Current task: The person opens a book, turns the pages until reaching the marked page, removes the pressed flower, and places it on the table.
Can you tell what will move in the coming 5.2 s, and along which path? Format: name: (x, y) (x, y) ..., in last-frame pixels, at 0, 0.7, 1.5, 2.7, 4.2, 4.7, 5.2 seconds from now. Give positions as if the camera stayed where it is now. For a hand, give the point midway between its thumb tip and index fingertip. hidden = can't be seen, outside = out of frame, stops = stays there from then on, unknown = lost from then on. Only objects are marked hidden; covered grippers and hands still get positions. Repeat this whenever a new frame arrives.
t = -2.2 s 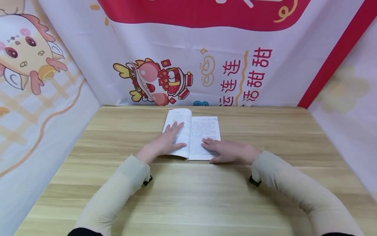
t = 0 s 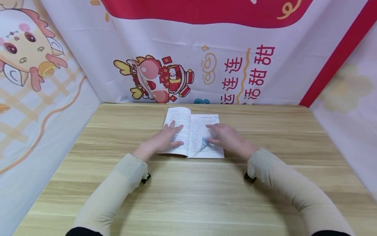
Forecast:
right hand: (203, 133) (201, 137) (187, 142) (181, 142) (206, 151) (207, 151) (209, 149)

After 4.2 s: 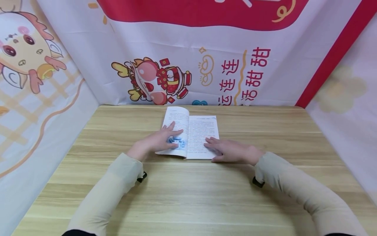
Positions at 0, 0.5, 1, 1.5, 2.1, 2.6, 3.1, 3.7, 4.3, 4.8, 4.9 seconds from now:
right hand: (204, 152) (204, 152) (206, 150) (205, 146) (200, 134) (199, 140) (191, 142) (183, 144) stops

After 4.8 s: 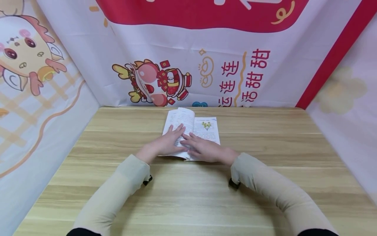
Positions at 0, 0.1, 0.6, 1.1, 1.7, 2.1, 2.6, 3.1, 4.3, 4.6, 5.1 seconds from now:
yellow pressed flower: (207, 126) (207, 126) (207, 126) (207, 126) (207, 126) (206, 125) (204, 124) (204, 123) (207, 122) (209, 121) (220, 118)
right hand: (181, 147) (182, 147) (186, 145) (194, 134) (206, 127) (207, 128) (204, 128) (206, 128) (209, 126) (211, 123) (221, 121)

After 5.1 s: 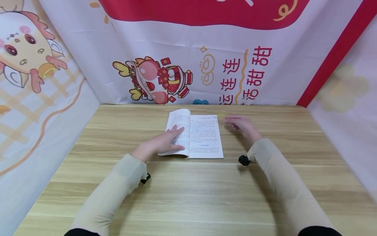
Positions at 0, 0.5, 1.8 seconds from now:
yellow pressed flower: (221, 116) (236, 115) (241, 122)
right hand: (222, 119) (235, 118) (242, 123)

